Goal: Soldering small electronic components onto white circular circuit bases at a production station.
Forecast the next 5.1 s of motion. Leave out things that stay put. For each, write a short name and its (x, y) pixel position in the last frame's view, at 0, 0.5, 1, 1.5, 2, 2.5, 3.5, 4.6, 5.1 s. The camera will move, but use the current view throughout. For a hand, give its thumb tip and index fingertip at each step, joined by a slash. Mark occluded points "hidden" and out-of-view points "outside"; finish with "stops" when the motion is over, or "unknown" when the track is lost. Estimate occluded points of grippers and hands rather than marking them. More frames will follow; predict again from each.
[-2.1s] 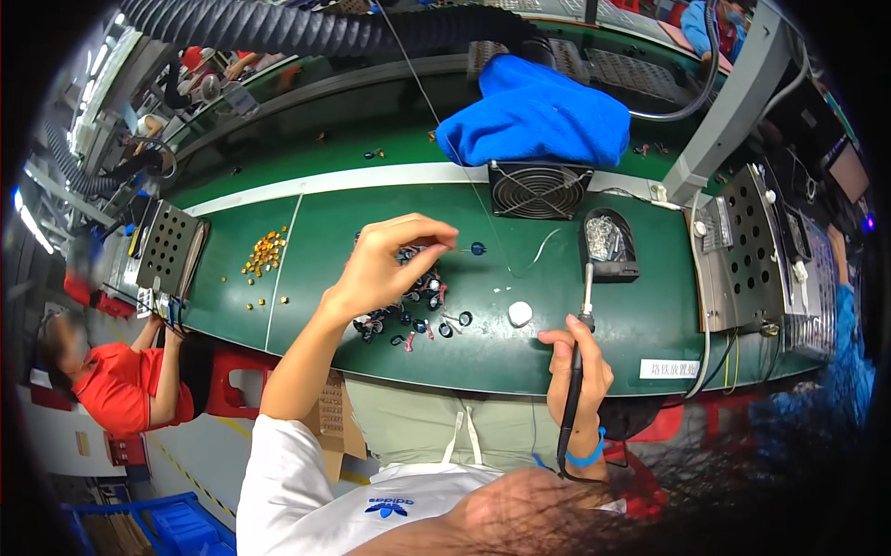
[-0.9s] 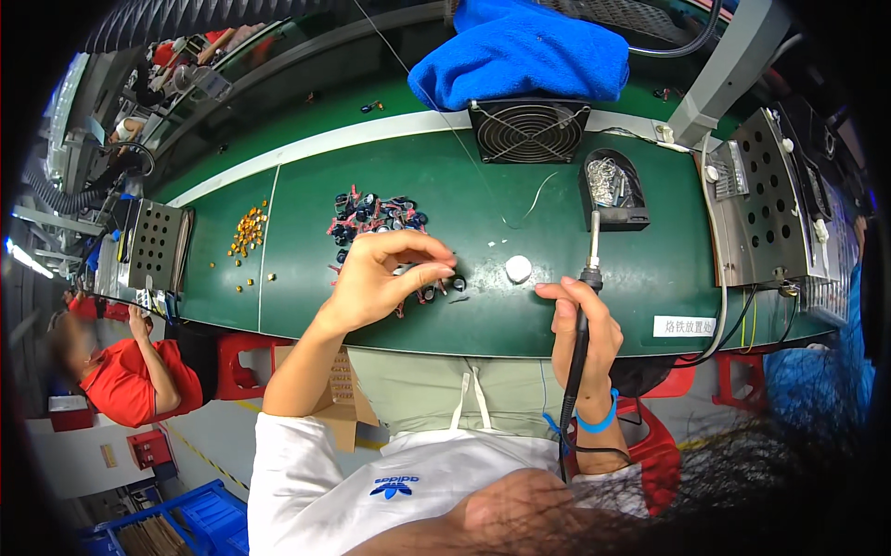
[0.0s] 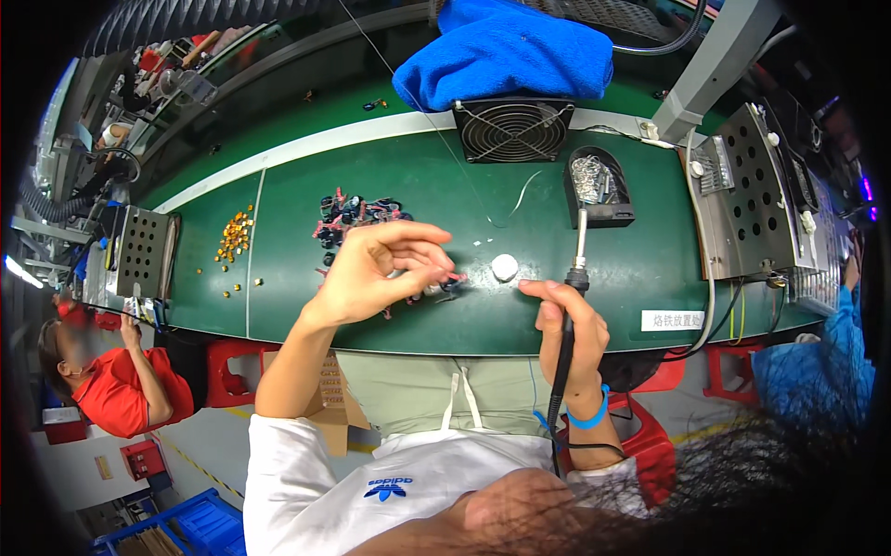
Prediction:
black soldering iron: (572, 309) (530, 296) (597, 301) (590, 317) (575, 342) (563, 342) stops
dark round component with red wires: (451, 282) (480, 271) (493, 272) (493, 272) (493, 272) (492, 272) (491, 272) (491, 272) hidden
left hand: (434, 272)/(445, 242) (477, 256)/(485, 237) (264, 285)/(266, 267) (388, 239)/(395, 222) (475, 252)/(484, 239) (480, 265)/(490, 259) (483, 266)/(492, 258) (487, 272)/(493, 260) unknown
right hand: (543, 303)/(551, 280) (506, 299)/(505, 290) (568, 303)/(584, 275) (559, 323)/(582, 284) (559, 343)/(573, 304) (545, 340)/(562, 311) stops

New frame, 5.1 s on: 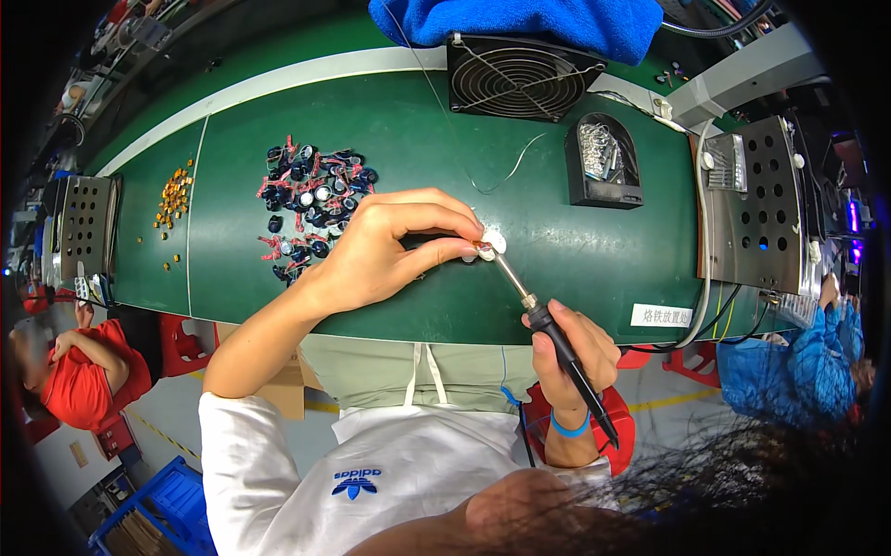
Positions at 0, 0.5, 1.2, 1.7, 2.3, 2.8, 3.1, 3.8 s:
black soldering iron: (554, 335) (553, 335) (561, 334) (621, 265) (559, 279) (570, 295) (550, 289) (543, 278)
dark round component with red wires: hidden hidden (482, 251) (431, 192) (269, 34) (269, 34) (269, 34) hidden
dark round component with red wires: hidden hidden hidden hidden (289, 144) (411, 201) (486, 247) (481, 254)
small gold component: hidden hidden (481, 243) (417, 175) hidden hidden hidden hidden
right hand: (533, 333)/(554, 299) (534, 334)/(554, 300) (541, 333)/(561, 297) (590, 262)/(623, 220) (528, 273)/(557, 231) (537, 281)/(546, 256) (515, 281)/(525, 272) (498, 285)/(511, 263)

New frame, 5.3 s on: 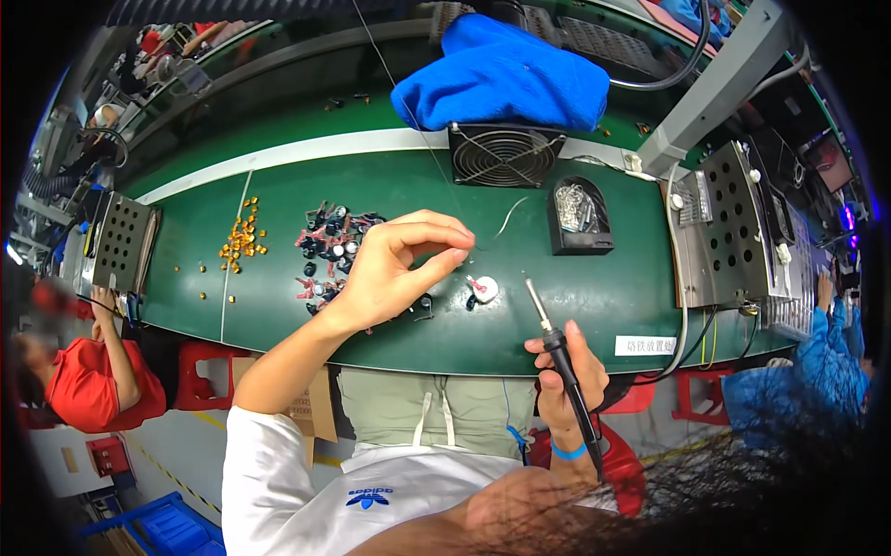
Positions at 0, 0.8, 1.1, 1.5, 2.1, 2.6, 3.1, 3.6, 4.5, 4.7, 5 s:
black soldering iron: (561, 360) (563, 317) (550, 292) (575, 314) (550, 360) (540, 362) (545, 361) (541, 362) (556, 348) (586, 305) (569, 304)
dark round component with red wires: (473, 295) (473, 295) (473, 295) (473, 295) (474, 297) (474, 294) (476, 291) (476, 288) (472, 281) (475, 293) (347, 165)
small gold component: (469, 249) (479, 283) (473, 291) (487, 279) (481, 289) (480, 290) (480, 289) (480, 290) (476, 289) hidden hidden
left hand: (456, 259)/(469, 244) (467, 291)/(471, 278) (467, 303)/(469, 287) (466, 286)/(471, 272) (470, 292)/(475, 280) (470, 294)/(476, 280) (471, 292)/(476, 282) (470, 290)/(475, 281) (465, 292)/(472, 282) (467, 300)/(473, 291) (350, 174)/(351, 161)
right hand: (540, 378)/(566, 315) (515, 319)/(538, 286) (484, 305)/(518, 262) (510, 318)/(544, 283) (532, 356)/(549, 325) (522, 359)/(537, 331) (526, 360)/(541, 330) (525, 361)/(537, 330) (535, 347)/(556, 311) (566, 300)/(586, 257) (540, 310)/(564, 271)

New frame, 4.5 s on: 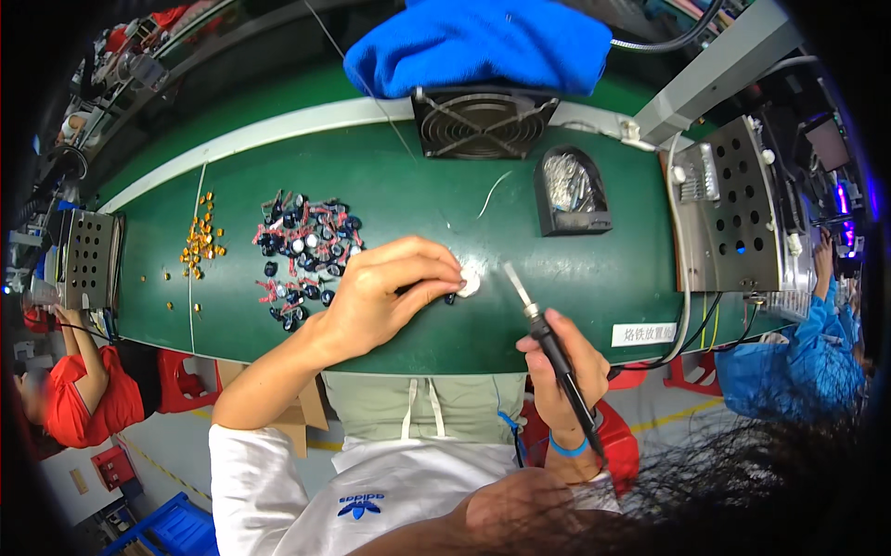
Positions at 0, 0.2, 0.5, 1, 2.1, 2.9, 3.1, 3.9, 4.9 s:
black soldering iron: (551, 347) (584, 295) (566, 298) (543, 319) (518, 327) (543, 330) (549, 359) (535, 365) (539, 368)
dark round component with red wires: (454, 293) (457, 319) (288, 160) (269, 85) (269, 85) (269, 85) (269, 85) hidden hidden
dark round component with red wires: hidden hidden hidden (309, 195) (473, 300) (458, 299) stops
small gold component: hidden hidden hidden hidden hidden (295, 205) (400, 226) (470, 279) (464, 276)
left hand: (448, 286)/(455, 275) (451, 296)/(457, 286) (312, 158)/(313, 142) (299, 203)/(307, 181) (451, 324)/(463, 311) (287, 217)/(293, 200) (387, 235)/(398, 221) (459, 283)/(468, 270) (459, 285)/(471, 260)
right hand: (529, 346)/(551, 307) (561, 288)/(585, 244) (533, 303)/(560, 261) (513, 317)/(531, 278) (489, 324)/(492, 306) (514, 325)/(524, 295) (520, 373)/(553, 304) (515, 361)/(531, 332) (516, 366)/(535, 334)

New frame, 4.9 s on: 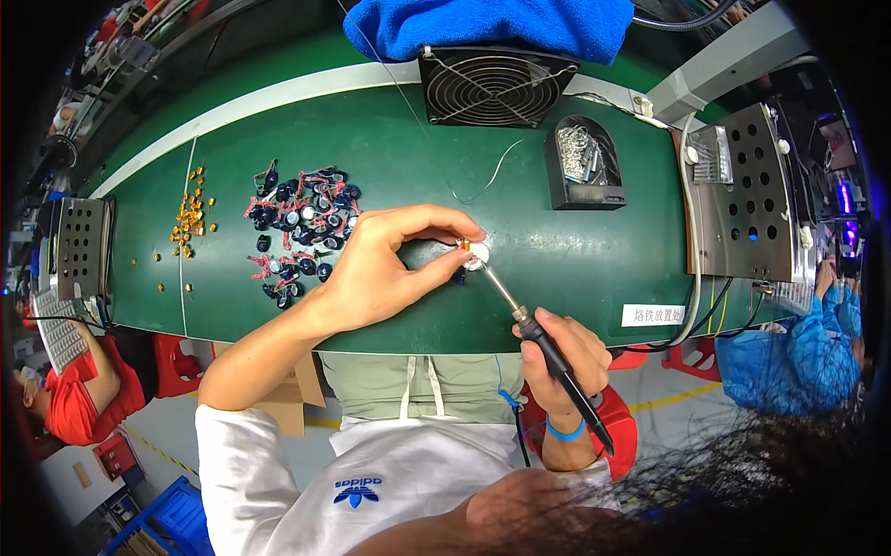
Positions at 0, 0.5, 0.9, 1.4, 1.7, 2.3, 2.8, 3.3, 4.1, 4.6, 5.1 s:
black soldering iron: (544, 345) (542, 345) (543, 347) (578, 278) (573, 276) (545, 291) (560, 303) (517, 303) (566, 308) (560, 348) (541, 344)
dark round component with red wires: (465, 270) (464, 268) (466, 271) (460, 270) (321, 164) (270, 54) stops
small gold component: hidden hidden hidden hidden hidden hidden hidden hidden (345, 179) (459, 226) (466, 249)
left hand: (460, 255)/(472, 230) (461, 258)/(473, 235) (462, 261)/(474, 238) (452, 257)/(462, 242) (326, 151)/(328, 131) (275, 163)/(277, 140) (457, 259)/(468, 241) (373, 210)/(381, 189) (333, 195)/(338, 177) (445, 234)/(456, 221) (453, 255)/(466, 237)
right hand: (521, 342)/(540, 309) (518, 340)/(537, 308) (520, 344)/(537, 309) (558, 265)/(581, 224) (541, 273)/(568, 230) (516, 292)/(537, 250) (526, 291)/(538, 264) (488, 298)/(490, 291) (525, 300)/(543, 289) (543, 357)/(561, 294) (525, 334)/(539, 304)

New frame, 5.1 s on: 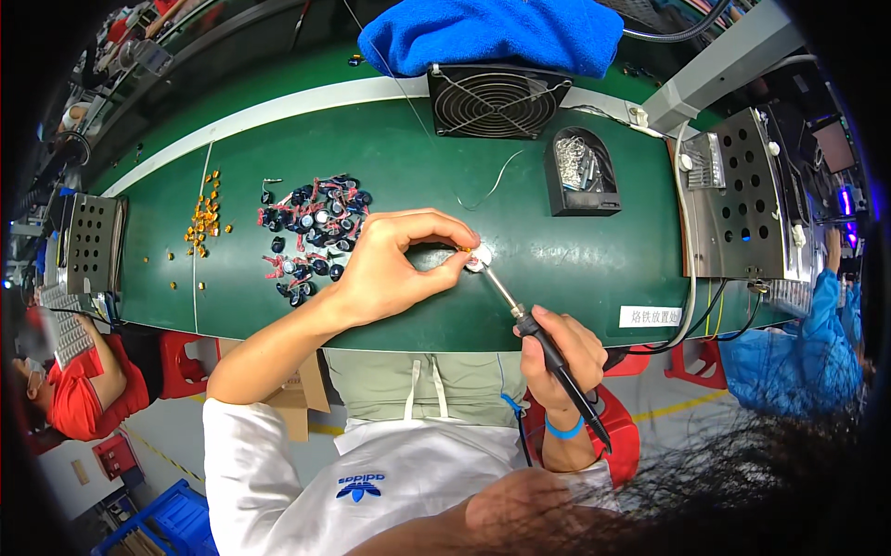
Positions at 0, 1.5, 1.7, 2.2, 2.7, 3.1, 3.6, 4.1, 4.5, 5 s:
black soldering iron: (542, 343) (541, 342) (540, 342) (540, 341) (546, 339) (594, 271) (558, 271) (541, 300) (556, 300) (525, 302)
dark round component with red wires: (471, 264) (472, 264) (470, 263) (471, 266) (466, 268) (461, 270) (262, 102) (298, 71) stops
dark round component with red wires: hidden hidden hidden hidden hidden hidden hidden (314, 192) (465, 278) (471, 270)
small gold component: (471, 253) (471, 255) (470, 255) (471, 256) hidden hidden hidden (310, 69) stops
right hand: (526, 333)/(540, 305) (524, 339)/(538, 305) (524, 339)/(537, 305) (525, 340)/(536, 305) (529, 339)/(542, 303) (574, 267)/(596, 226) (528, 280)/(556, 229) (506, 307)/(538, 265) (521, 291)/(532, 262) (491, 293)/(489, 280)

